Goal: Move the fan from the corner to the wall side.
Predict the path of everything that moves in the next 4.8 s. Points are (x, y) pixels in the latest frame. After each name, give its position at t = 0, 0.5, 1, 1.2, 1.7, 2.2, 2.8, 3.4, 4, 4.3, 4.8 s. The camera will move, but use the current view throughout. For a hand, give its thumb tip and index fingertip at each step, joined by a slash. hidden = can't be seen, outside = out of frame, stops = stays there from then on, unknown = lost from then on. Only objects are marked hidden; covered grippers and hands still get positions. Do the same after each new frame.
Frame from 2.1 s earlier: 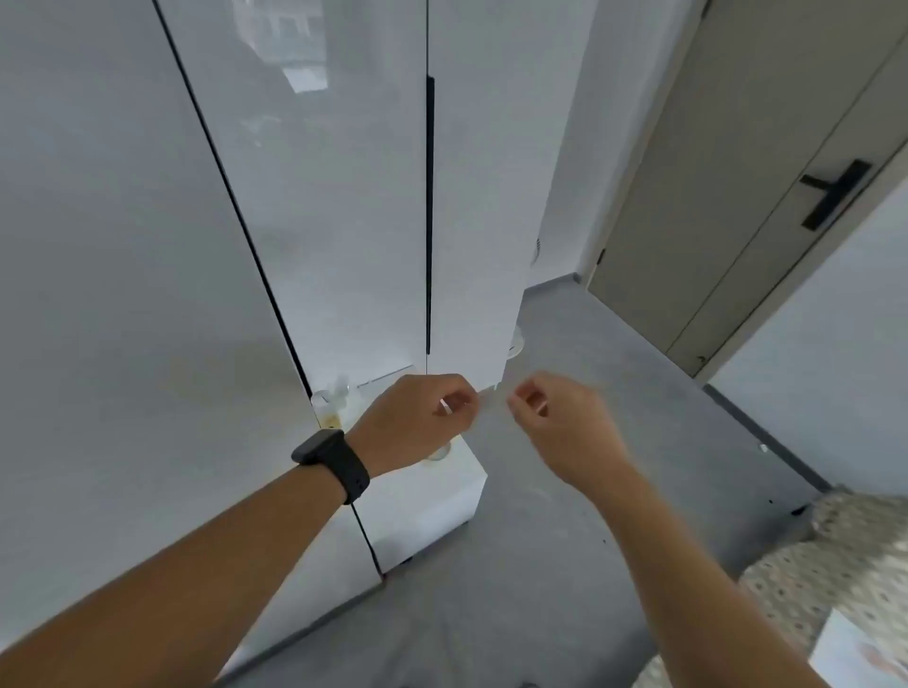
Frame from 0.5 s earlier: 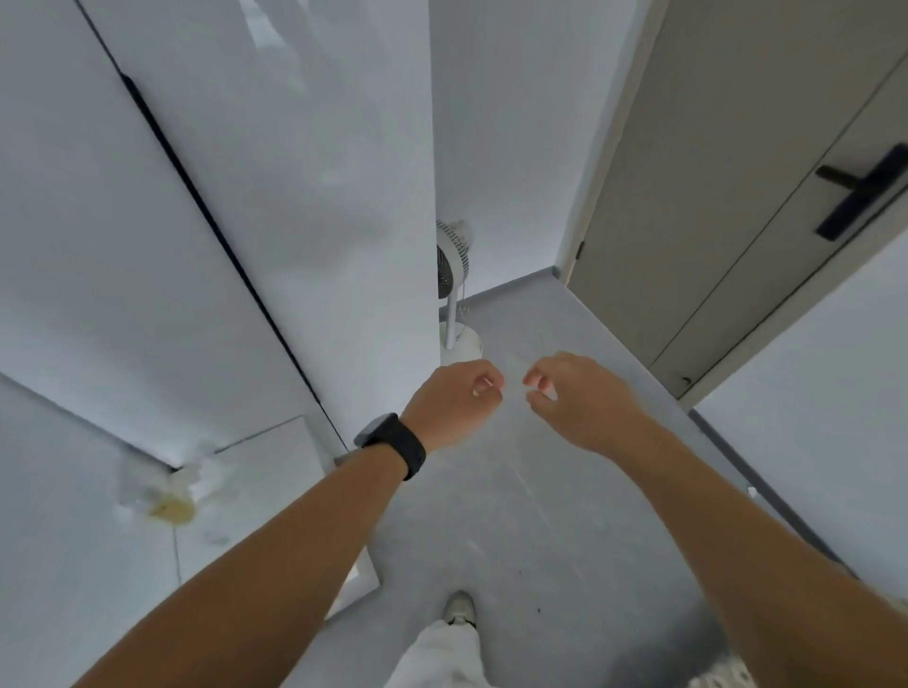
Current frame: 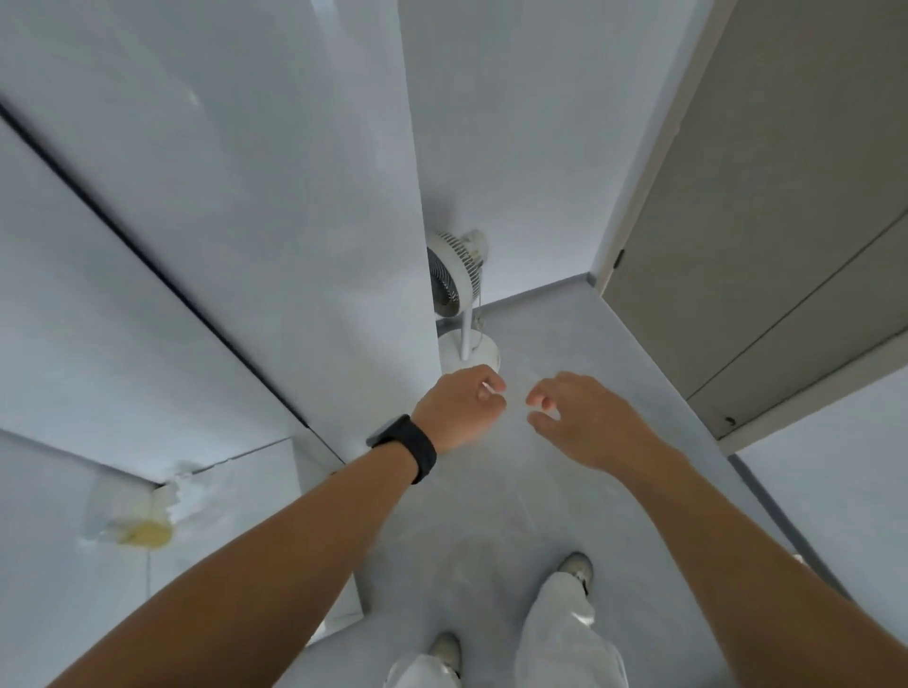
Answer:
white pedestal fan: (457, 281) (457, 281) (457, 281) (457, 281) (445, 277) (437, 291) (440, 298) (469, 270) (499, 257) (524, 278) (536, 312)
white fan power cord: (480, 321) (480, 321) hidden hidden hidden hidden hidden hidden (532, 308) (568, 327) (591, 372)
left hand: (493, 396)/(503, 391) (534, 289)/(531, 284) (504, 219)/(490, 224) (501, 210)/(481, 223) (466, 219)/(426, 240) (464, 225)/(411, 237) (461, 239)/(410, 236) (496, 213)/(448, 193) (527, 205)/(481, 177) (567, 222)/(518, 196) (597, 266)/(542, 231)
right hand: (531, 409)/(529, 402) (564, 285)/(555, 282) (521, 210)/(512, 211) (517, 205)/(507, 205) (496, 199)/(484, 201) (478, 239)/(452, 228) (478, 254)/(454, 241) (516, 240)/(495, 223) (540, 249)/(529, 221) (576, 270)/(561, 241) (600, 317)/(585, 283)

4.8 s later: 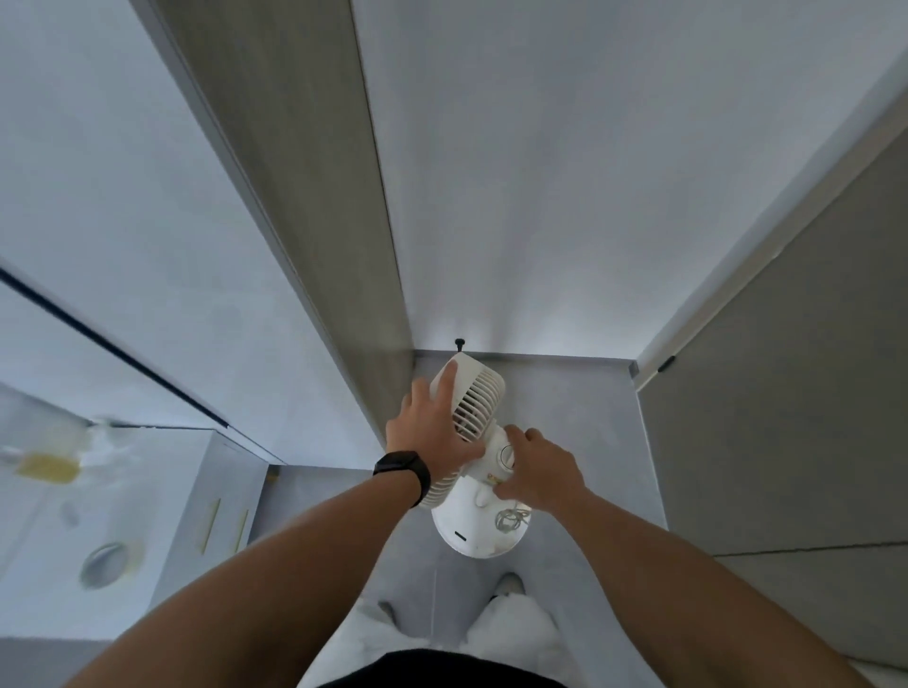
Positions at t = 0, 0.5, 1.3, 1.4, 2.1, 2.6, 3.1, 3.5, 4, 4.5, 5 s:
white pedestal fan: (475, 423) (361, 527) outside outside outside outside outside outside outside outside outside
white fan power cord: (509, 519) (436, 575) outside outside outside outside outside outside hidden hidden hidden
left hand: (493, 439)/(451, 365) (366, 557)/(327, 462) outside outside outside outside outside outside outside outside outside
right hand: (492, 491)/(506, 435) (381, 604)/(412, 531) outside outside outside outside outside outside outside outside outside

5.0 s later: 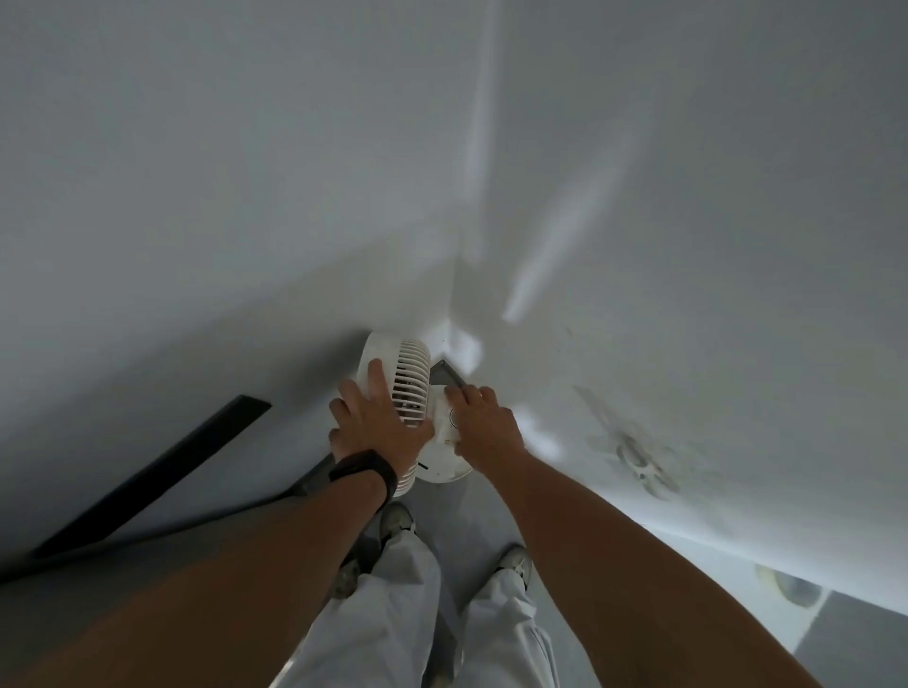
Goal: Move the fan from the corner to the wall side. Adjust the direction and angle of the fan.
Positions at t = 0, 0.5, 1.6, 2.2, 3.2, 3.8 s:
white pedestal fan: (410, 404) (418, 436) (378, 588) (368, 515) (405, 497) (414, 506)
left hand: (434, 422)/(374, 367) (430, 442)/(415, 388) (407, 623)/(411, 618) (369, 535)/(305, 485) (376, 500)/(350, 452) (386, 524)/(355, 491)
right hand: (460, 453)/(451, 392) (491, 471)/(511, 425) (442, 629)/(446, 616) (369, 522)/(419, 469) (408, 517)/(414, 460) (414, 540)/(448, 479)

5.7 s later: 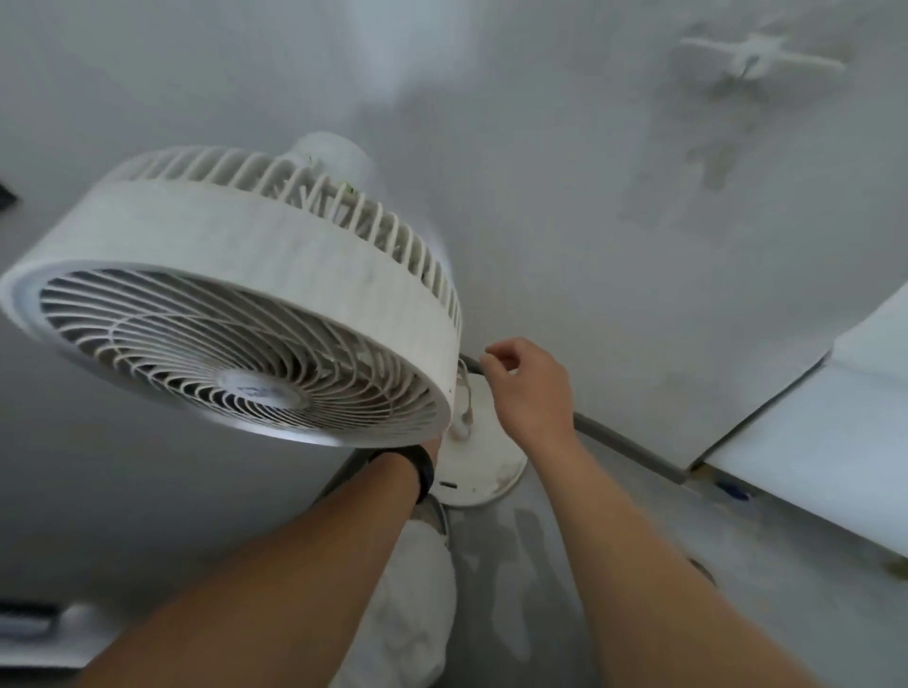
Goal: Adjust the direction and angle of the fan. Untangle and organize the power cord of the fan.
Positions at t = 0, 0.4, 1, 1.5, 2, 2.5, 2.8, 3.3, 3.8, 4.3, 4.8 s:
white fan power cord: (464, 404) hidden hidden hidden (508, 348) (588, 366) (599, 367) (565, 358) (589, 372) (599, 381) (598, 374)
right hand: (489, 353)/(486, 352) (474, 354)/(476, 350) (516, 361)/(517, 358) (541, 361)/(533, 363) (550, 355)/(542, 351) (623, 393)/(623, 343) (646, 423)/(649, 394) (606, 372)/(585, 377) (647, 373)/(634, 361) (639, 364)/(637, 331) (631, 369)/(622, 320)

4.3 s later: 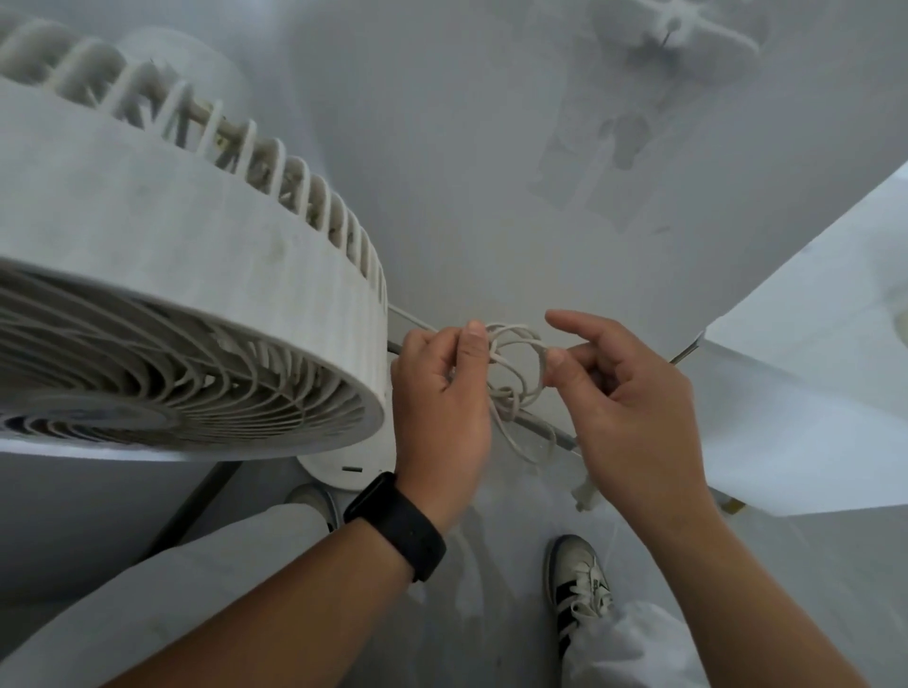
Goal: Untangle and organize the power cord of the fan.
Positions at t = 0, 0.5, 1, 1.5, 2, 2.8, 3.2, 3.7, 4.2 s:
white fan power cord: (511, 372) (511, 363) (517, 341) (520, 321) (515, 341) (506, 347) (518, 346) (511, 344) (505, 357)
left hand: (473, 321)/(498, 354) (473, 326)/(507, 345) (511, 346)/(503, 337) (524, 347)/(524, 352) (523, 343)/(530, 353) (463, 340)/(485, 338) (524, 314)/(512, 362) (479, 314)/(490, 333) (484, 305)/(501, 314)
right hand: (551, 352)/(551, 317) (543, 356)/(535, 303) (559, 353)/(539, 317) (539, 348)/(552, 305) (527, 352)/(527, 317) (540, 352)/(526, 348) (527, 353)/(526, 363) (537, 337)/(527, 334) (538, 363)/(541, 296)

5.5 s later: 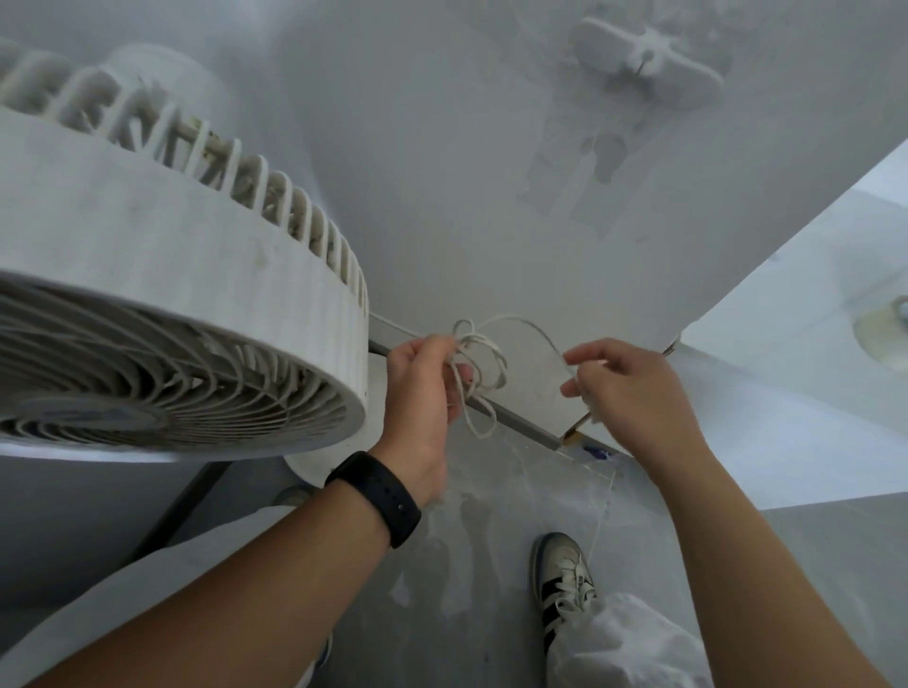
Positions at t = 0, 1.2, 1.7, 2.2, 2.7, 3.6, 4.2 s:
white fan power cord: (480, 363) (470, 329) (480, 326) (472, 332) (483, 344) (478, 348) (491, 356)
left hand: (458, 343)/(454, 346) (490, 358)/(465, 315) (506, 342)/(474, 323) (479, 334)/(492, 326) (463, 336)/(474, 337) (444, 322)/(456, 340) (445, 316)/(479, 352)
right hand: (584, 367)/(562, 357) (523, 339)/(524, 344) (498, 341)/(502, 334) (489, 327)/(478, 317) (497, 318)/(483, 314) (503, 327)/(490, 332) (510, 330)/(495, 328)

